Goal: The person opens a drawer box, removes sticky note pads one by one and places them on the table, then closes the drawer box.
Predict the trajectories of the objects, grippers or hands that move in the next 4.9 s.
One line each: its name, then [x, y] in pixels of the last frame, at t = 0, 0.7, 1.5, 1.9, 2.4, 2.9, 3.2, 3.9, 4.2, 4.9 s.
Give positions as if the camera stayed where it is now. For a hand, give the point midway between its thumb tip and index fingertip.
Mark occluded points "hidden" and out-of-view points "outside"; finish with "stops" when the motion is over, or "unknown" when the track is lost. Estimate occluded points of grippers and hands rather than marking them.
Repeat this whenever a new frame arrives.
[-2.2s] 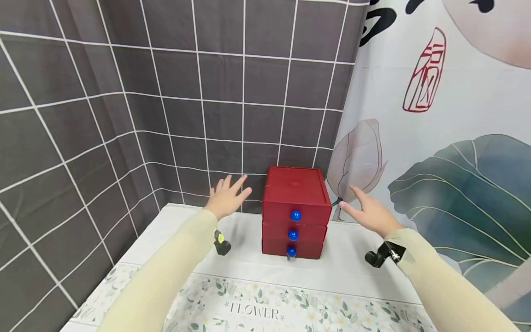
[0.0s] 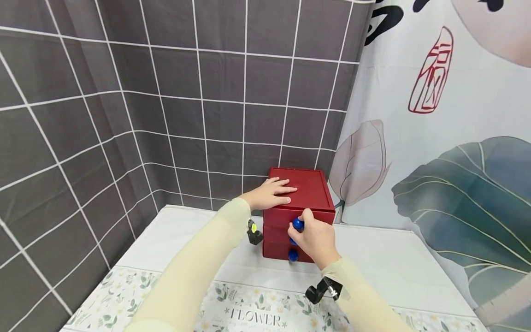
red drawer with blue knob: [298, 219] [299, 224] [299, 227] [299, 229] [299, 229] [298, 230] [299, 231] [299, 234] stops
right hand: [300, 225] [300, 231] [301, 233] [300, 235] [300, 237] [298, 238] [300, 241] [298, 245] [299, 249] [300, 254]

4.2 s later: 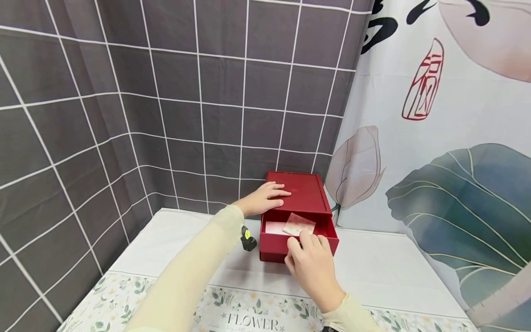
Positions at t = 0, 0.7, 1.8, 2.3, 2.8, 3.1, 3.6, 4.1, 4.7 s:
yellow patterned sticky note pad: [299, 225] [299, 225] [299, 225] [299, 225] [295, 229] [293, 230] [294, 229] [297, 224] [309, 221]
right hand: [298, 251] [300, 257] [301, 261] [305, 249] [304, 233] [300, 239] [301, 239] [302, 232] [317, 226]

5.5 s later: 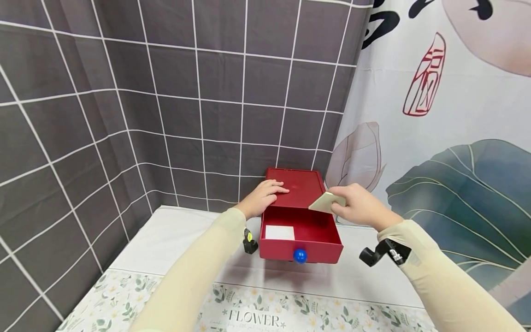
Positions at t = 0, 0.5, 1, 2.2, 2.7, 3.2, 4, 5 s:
yellow patterned sticky note pad: [326, 203] [342, 198] [350, 206] [344, 236] hidden hidden hidden hidden
right hand: [334, 202] [351, 198] [359, 205] [343, 240] unknown

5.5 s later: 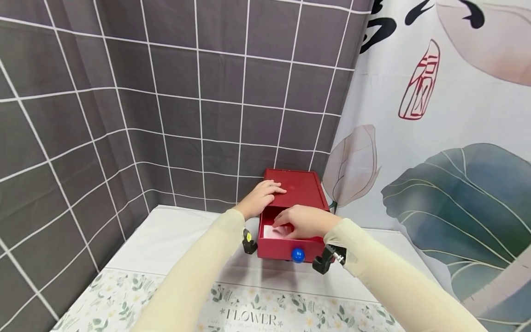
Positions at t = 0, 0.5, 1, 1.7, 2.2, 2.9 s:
pink sticky note pad: [275, 232] [275, 231] [277, 228] [280, 223] [298, 212] [329, 193]
left hand: [283, 194] [292, 233] [284, 193] stops
right hand: [281, 236] [272, 193] unknown

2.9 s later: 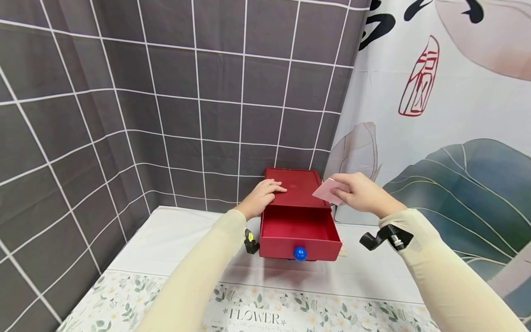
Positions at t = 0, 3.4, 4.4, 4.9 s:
pink sticky note pad: [329, 191] [358, 246] [362, 245] [362, 245]
right hand: [333, 190] [361, 247] [358, 230] [354, 222]

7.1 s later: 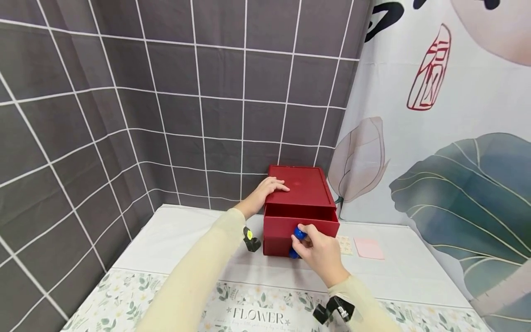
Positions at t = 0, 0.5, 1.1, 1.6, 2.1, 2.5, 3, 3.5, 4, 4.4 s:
red drawer with blue knob: [300, 226] [300, 218] stops
red drawer with blue knob: [289, 242] [289, 242] [289, 242] [289, 242] [289, 242] [289, 242] [289, 242] [302, 232] [303, 239] [304, 245]
right hand: [300, 234] [300, 224] [299, 220] [298, 218] [299, 218] [301, 225] [300, 230] [297, 236] [298, 247] [299, 256]

